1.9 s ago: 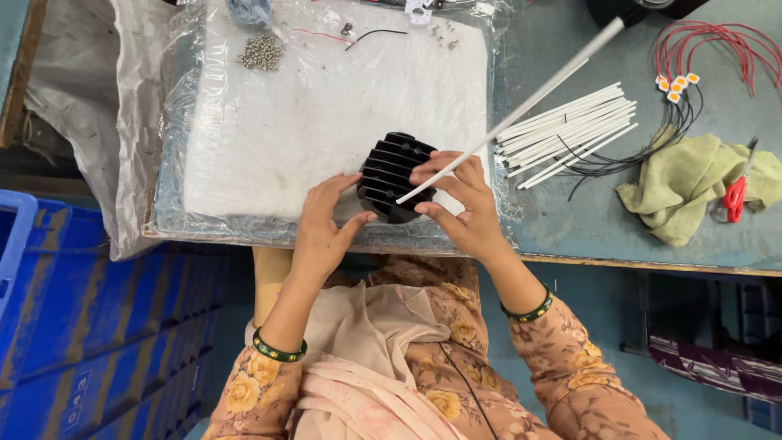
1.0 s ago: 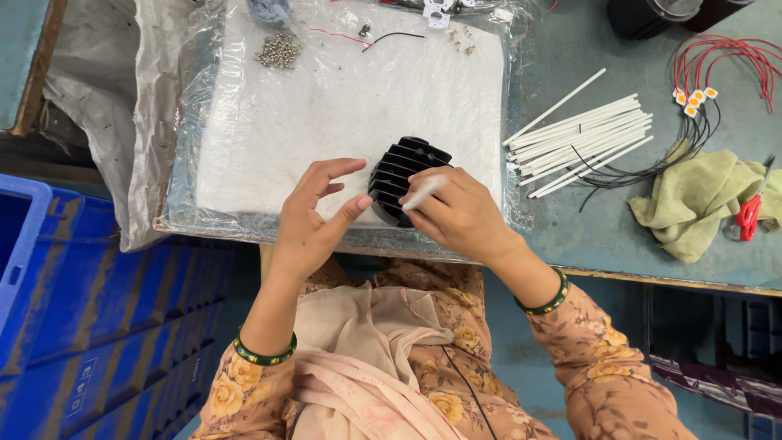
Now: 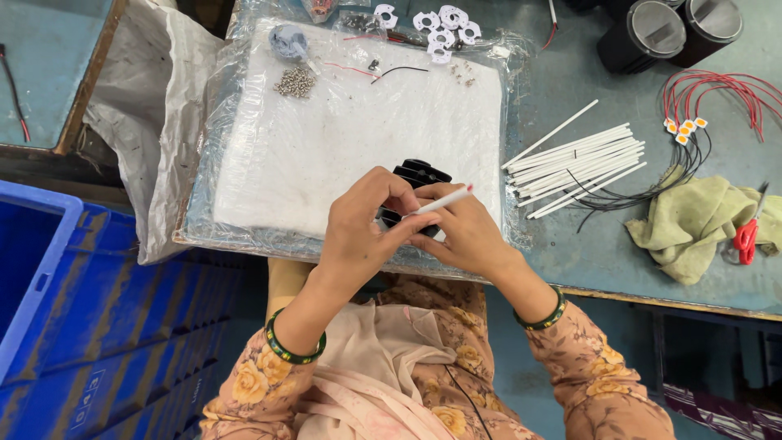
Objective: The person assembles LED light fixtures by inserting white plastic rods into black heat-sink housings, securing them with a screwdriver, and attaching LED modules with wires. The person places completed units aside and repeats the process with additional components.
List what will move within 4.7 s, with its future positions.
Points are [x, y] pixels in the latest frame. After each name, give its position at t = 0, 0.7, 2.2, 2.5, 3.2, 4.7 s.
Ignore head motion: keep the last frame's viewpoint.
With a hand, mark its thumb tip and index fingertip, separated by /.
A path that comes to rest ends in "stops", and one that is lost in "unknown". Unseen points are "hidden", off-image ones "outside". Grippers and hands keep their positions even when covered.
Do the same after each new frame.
black finned heat-sink housing: [415, 196] [416, 197] [413, 213] [421, 216] [408, 203] [411, 213]
white plastic tube with wires inside: [440, 203] [434, 193] [441, 172] [435, 186] [402, 246] [448, 157]
left hand: [434, 215]/[411, 203] [439, 214]/[410, 204] [476, 118]/[468, 101] [465, 137]/[454, 127] [403, 239]/[384, 247] [493, 57]/[483, 77]
right hand: [412, 243]/[407, 207] [418, 225]/[414, 209] [406, 215]/[422, 202] [413, 234]/[407, 213] [406, 242]/[403, 232] [386, 270]/[404, 211]

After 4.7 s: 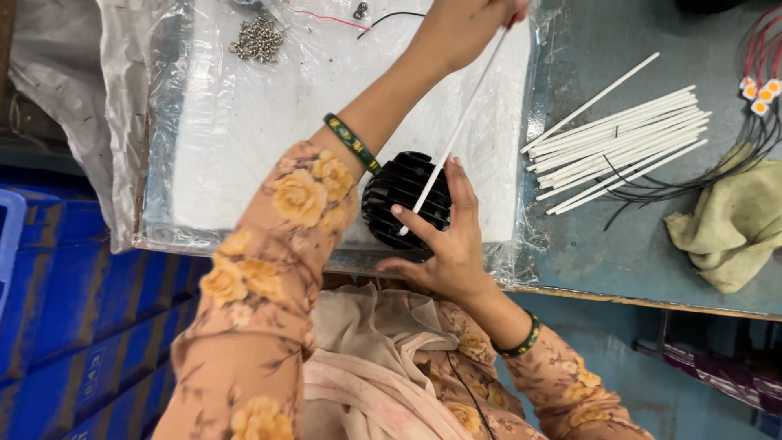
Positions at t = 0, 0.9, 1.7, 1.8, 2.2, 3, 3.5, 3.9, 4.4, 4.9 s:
black finned heat-sink housing: [408, 204] [411, 188] [496, 207] [478, 206] [473, 205] [503, 240] [479, 251] [432, 238] [445, 231] [451, 229]
white plastic tube with wires inside: [456, 132] [428, 180] [401, 166] [392, 170] [385, 171] [382, 190] [351, 199] [339, 211] [339, 212] [346, 211]
left hand: outside/[507, 18] [391, 59]/[406, 57] [474, 277]/[493, 263] [476, 267]/[507, 245] [483, 248]/[501, 225] [281, 176]/[283, 170] [219, 161]/[220, 165] [272, 185]/[269, 183] [443, 245]/[450, 236] [446, 232]/[451, 221]
right hand: [379, 267]/[398, 206] [387, 227]/[417, 170] [567, 209]/[502, 173] [554, 210]/[488, 180] [548, 208]/[487, 182] [530, 226]/[455, 200] [500, 231]/[428, 219] [504, 226]/[435, 206] [512, 221]/[446, 205] [518, 228]/[452, 204]

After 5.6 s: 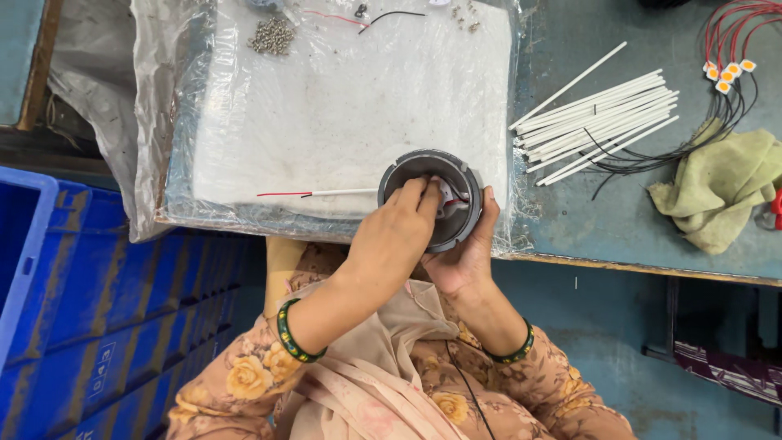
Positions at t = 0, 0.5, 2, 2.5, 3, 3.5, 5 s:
black finned heat-sink housing: [430, 200] [430, 197] [439, 201] [442, 204] [449, 199] [475, 196] [411, 173]
white plastic tube with wires inside: [348, 191] [345, 191] [351, 194] [346, 195] [350, 190] hidden [439, 106]
left hand: [422, 221]/[432, 181] [412, 223]/[421, 168] [433, 217]/[442, 186] [439, 220]/[456, 196] [446, 217]/[469, 196] [262, 223]/[269, 204] outside
right hand: [497, 190]/[441, 178] [494, 189]/[437, 181] [501, 195]/[443, 187] [503, 197]/[443, 189] [507, 199]/[444, 191] [527, 193]/[490, 152] [418, 196]/[418, 172]

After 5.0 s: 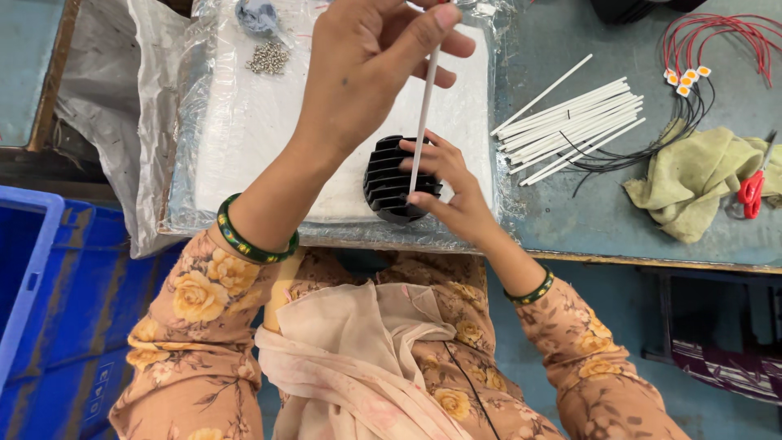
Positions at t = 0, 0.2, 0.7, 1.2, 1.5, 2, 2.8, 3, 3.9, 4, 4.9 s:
black finned heat-sink housing: [402, 178] [402, 179] [401, 181] [400, 181] [402, 184] [402, 187] [401, 185] [400, 185] [400, 195] stops
white plastic tube with wires inside: [424, 112] [427, 124] [425, 126] [416, 105] [412, 119] [401, 131] [403, 135] [403, 137] [401, 146] stops
small clear plastic bag: hidden hidden hidden hidden hidden hidden outside outside [350, 24] [350, 21] outside
bunch of small black clips: hidden hidden hidden hidden hidden hidden hidden outside [343, 7] [341, 7] [360, 32]
left hand: [439, 13]/[452, 9] [447, 30]/[453, 28] [456, 24]/[451, 26] outside/[432, 9] [415, 40]/[419, 51] [392, 54]/[397, 66] [320, 23]/[327, 30] [327, 32]/[328, 31] [343, 3]/outside outside outside
right hand: [410, 201]/[408, 177] [402, 205]/[408, 201] [410, 202]/[417, 196] [402, 232]/[407, 183] [395, 244]/[401, 186] [392, 240]/[401, 188] [390, 232]/[399, 186] [390, 232]/[399, 187] [390, 241]/[396, 195] stops

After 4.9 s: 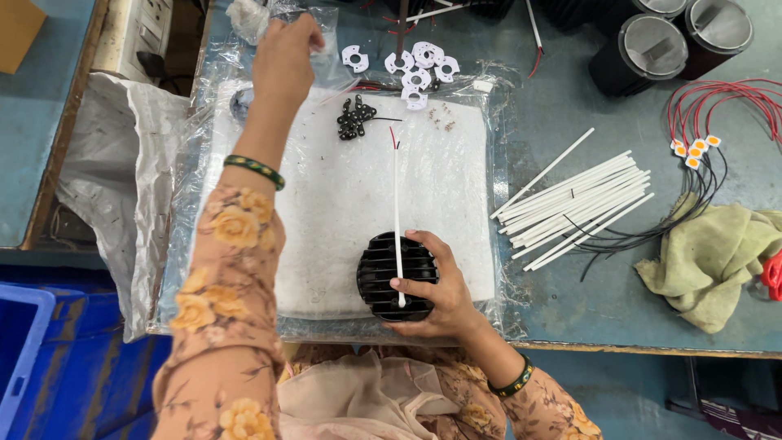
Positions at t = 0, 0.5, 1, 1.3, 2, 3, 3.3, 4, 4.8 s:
small clear plastic bag: [318, 46] [338, 72] [327, 56] [320, 53] [14, 65] hidden hidden hidden hidden
left hand: [303, 48]/[316, 40] [344, 91]/[330, 72] [322, 66]/[332, 53] [329, 61]/[327, 41] [33, 68]/[30, 53] [358, 134]/[355, 122] [330, 163]/[329, 153] [332, 185]/[330, 173] [378, 301]/[387, 285]
right hand: [387, 322]/[393, 280] [390, 322]/[396, 279] [388, 321]/[395, 280] [389, 321]/[395, 279] [398, 309]/[405, 271] [390, 310]/[397, 270] [385, 311]/[393, 272] [385, 316]/[393, 272] [380, 321]/[388, 276]

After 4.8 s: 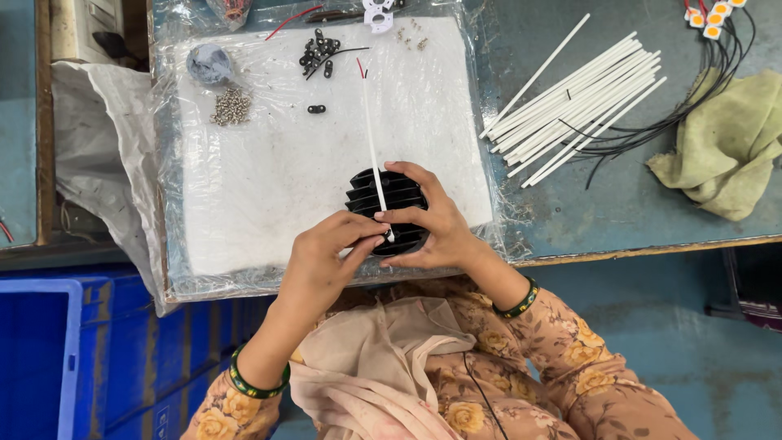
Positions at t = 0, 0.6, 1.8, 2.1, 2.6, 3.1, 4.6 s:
black finned heat-sink housing: [387, 210] [389, 213] [396, 207] [395, 207] [395, 205] [396, 204] [399, 199]
white plastic tube with wires inside: [374, 159] [376, 156] [391, 150] stops
green electric screwdriver: hidden hidden [470, 43] [558, 192] [559, 179] [546, 188] [556, 166]
left hand: [375, 242]/[381, 225] [380, 246]/[393, 234] [412, 238]/[409, 224] [414, 237]/[409, 223] [415, 237]/[412, 222] [417, 238]/[414, 223] [420, 238]/[411, 207]
right hand: [383, 262]/[382, 216] [386, 260]/[384, 218] outside [775, 217]/[636, 164] [747, 161]/[657, 152] [770, 220]/[626, 163] outside/[628, 117]

